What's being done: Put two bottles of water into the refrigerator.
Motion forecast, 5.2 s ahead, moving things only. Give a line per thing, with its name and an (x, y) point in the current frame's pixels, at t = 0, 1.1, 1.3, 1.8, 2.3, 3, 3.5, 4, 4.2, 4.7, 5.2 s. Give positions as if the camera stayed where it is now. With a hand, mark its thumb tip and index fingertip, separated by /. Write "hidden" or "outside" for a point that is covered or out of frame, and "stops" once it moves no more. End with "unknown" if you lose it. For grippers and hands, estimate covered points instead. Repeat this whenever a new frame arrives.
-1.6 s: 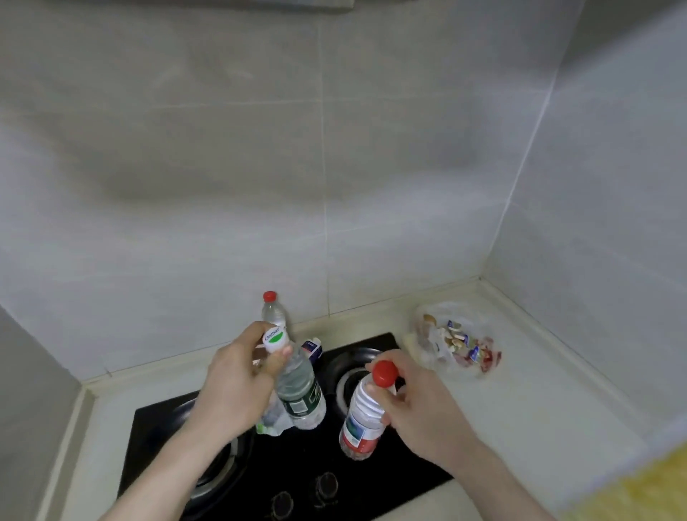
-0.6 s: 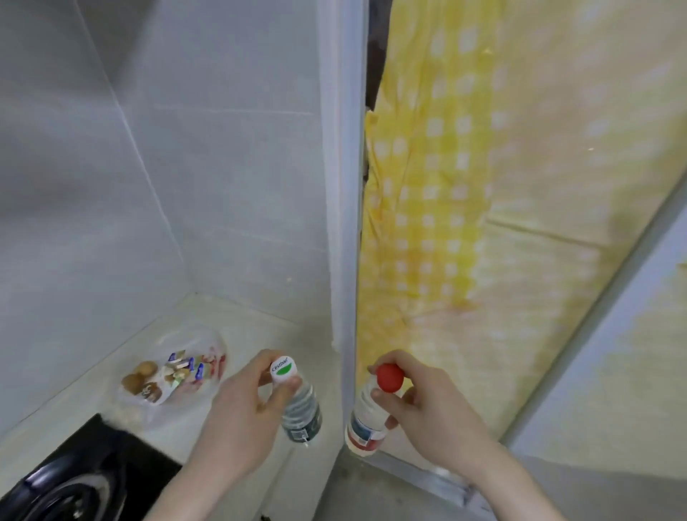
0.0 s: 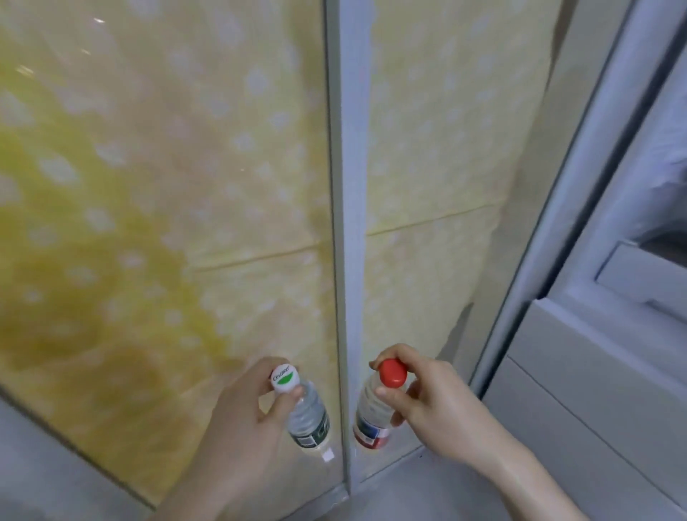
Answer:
water bottle with white-green cap and green label: (304, 415) (659, 184) outside outside outside outside outside outside outside outside outside
water bottle with red cap and red label: (378, 410) outside outside outside outside outside outside outside outside outside outside
left hand: (296, 386)/(299, 378) (636, 182)/(639, 174) outside outside outside outside outside outside outside outside outside
right hand: (379, 386)/(379, 373) outside outside outside outside outside outside outside outside outside outside

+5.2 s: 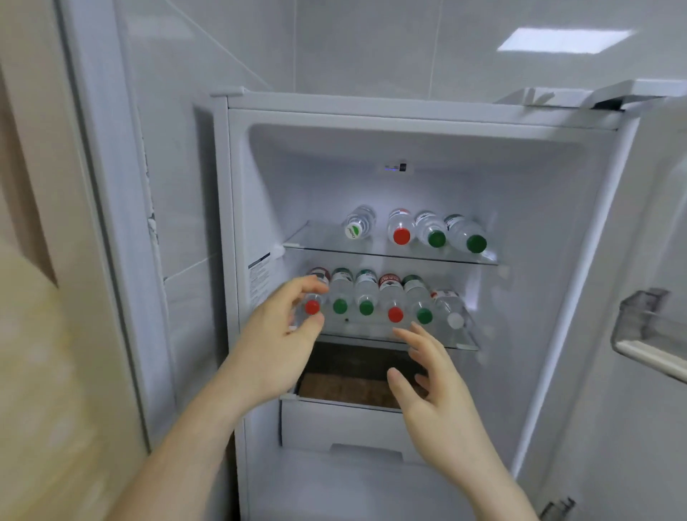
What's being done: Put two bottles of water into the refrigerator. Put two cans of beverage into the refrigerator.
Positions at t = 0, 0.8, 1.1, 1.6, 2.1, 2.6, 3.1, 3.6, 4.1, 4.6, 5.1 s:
right hand: (390, 371)/(391, 329) outside unknown

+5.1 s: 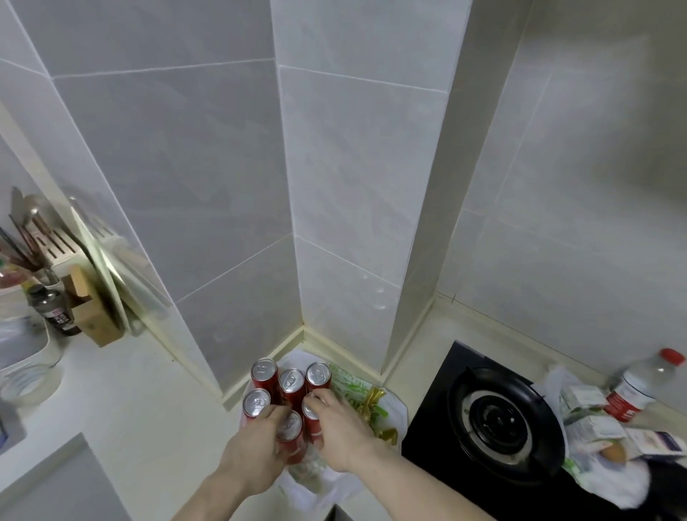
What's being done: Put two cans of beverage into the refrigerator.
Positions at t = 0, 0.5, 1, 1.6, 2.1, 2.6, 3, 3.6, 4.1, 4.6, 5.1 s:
red cola can: (291, 437) (291, 436) (313, 427) outside hidden hidden hidden hidden hidden hidden hidden
red cola can: (312, 419) (313, 423) (387, 446) outside hidden hidden hidden hidden hidden hidden hidden
left hand: (298, 438)/(295, 407) (299, 443)/(297, 408) (325, 448)/(329, 399) outside unknown
right hand: (324, 438)/(307, 395) (322, 432)/(315, 397) (380, 469)/(397, 425) outside unknown

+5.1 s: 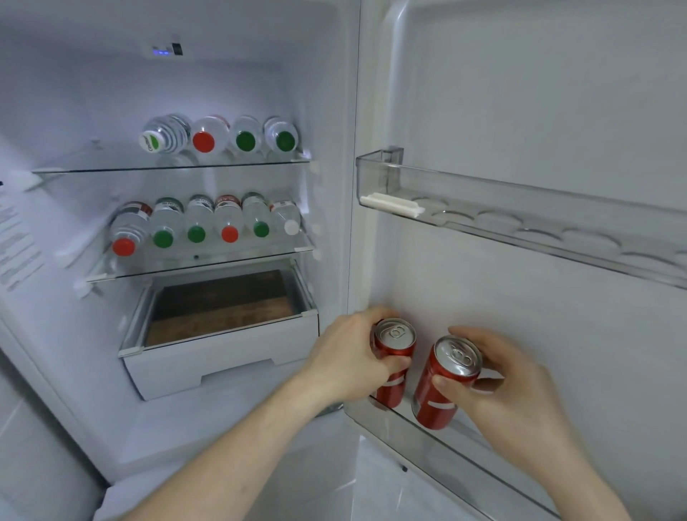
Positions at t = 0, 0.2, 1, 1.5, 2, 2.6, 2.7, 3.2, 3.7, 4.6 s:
red cola can: (444, 381) (442, 384) (433, 383) (431, 381) (417, 375) (417, 375) hidden hidden hidden hidden
left hand: (408, 359)/(400, 318) (407, 355)/(398, 316) (394, 335)/(391, 297) (351, 356)/(354, 320) (280, 420)/(275, 373) outside unknown
right hand: (436, 387)/(448, 338) (432, 387)/(442, 340) (423, 374)/(431, 331) (422, 377)/(437, 337) (363, 436)/(354, 393) outside outside unknown

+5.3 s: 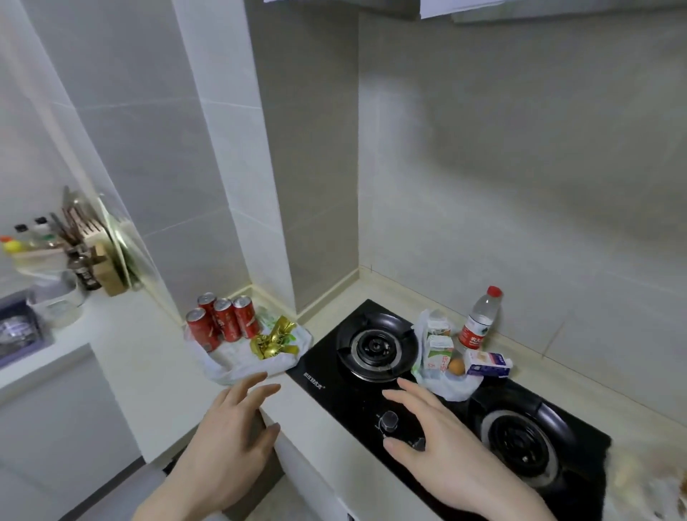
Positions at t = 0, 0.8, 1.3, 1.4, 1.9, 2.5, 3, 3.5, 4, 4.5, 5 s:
red cola can: (228, 320) (228, 320) (228, 318) (229, 320) (225, 314) (301, 301) (467, 453) outside hidden hidden hidden
red cola can: (247, 317) (247, 317) (245, 314) (244, 316) (250, 313) (337, 336) outside hidden hidden hidden hidden
left hand: (278, 424)/(281, 384) (203, 301)/(212, 289) (219, 306)/(228, 291) (221, 307)/(229, 294) (220, 302)/(227, 289) (286, 302)/(298, 271) (441, 475)/(483, 426) unknown
right hand: (384, 437)/(381, 386) (254, 314)/(261, 296) (233, 307)/(244, 285) (233, 307)/(242, 285) (239, 303)/(243, 286) (310, 322)/(334, 296) outside unknown

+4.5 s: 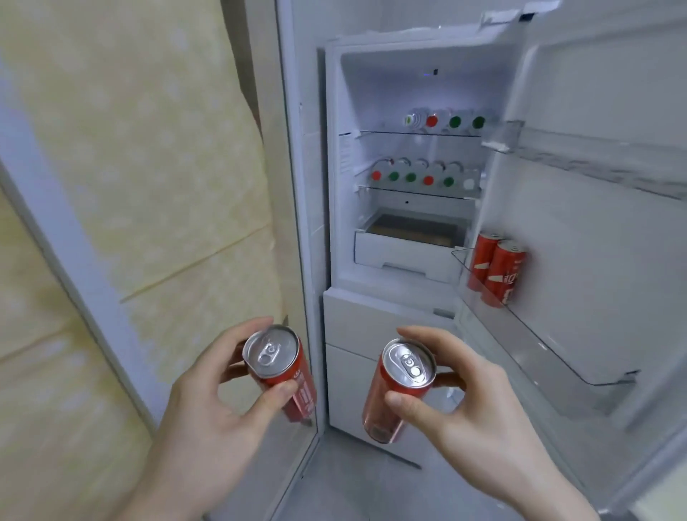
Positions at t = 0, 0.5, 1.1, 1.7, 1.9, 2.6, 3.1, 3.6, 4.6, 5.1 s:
red cola can: (281, 373) (401, 260) (483, 209) (521, 235) (522, 243) (519, 262) (519, 262) (513, 254) (488, 246) hidden
red cola can: (397, 389) (481, 289) (540, 252) (556, 264) (552, 269) (539, 274) (536, 269) (534, 278) (502, 257) hidden
left hand: (294, 393)/(279, 329) (407, 274)/(395, 232) (494, 225)/(494, 187) (534, 249)/(541, 216) (534, 255)/(541, 224) (533, 271)/(544, 247) (536, 269)/(546, 245) (513, 265)/(530, 244) (360, 267)/(367, 246) (264, 299)/(251, 279)
right hand: (389, 406)/(396, 343) (474, 302)/(486, 256) (535, 261)/(563, 224) (550, 274)/(573, 238) (545, 281)/(567, 242) (533, 286)/(547, 249) (539, 277)/(539, 247) (534, 278)/(543, 253) (389, 261)/(391, 240) (297, 281)/(283, 263)

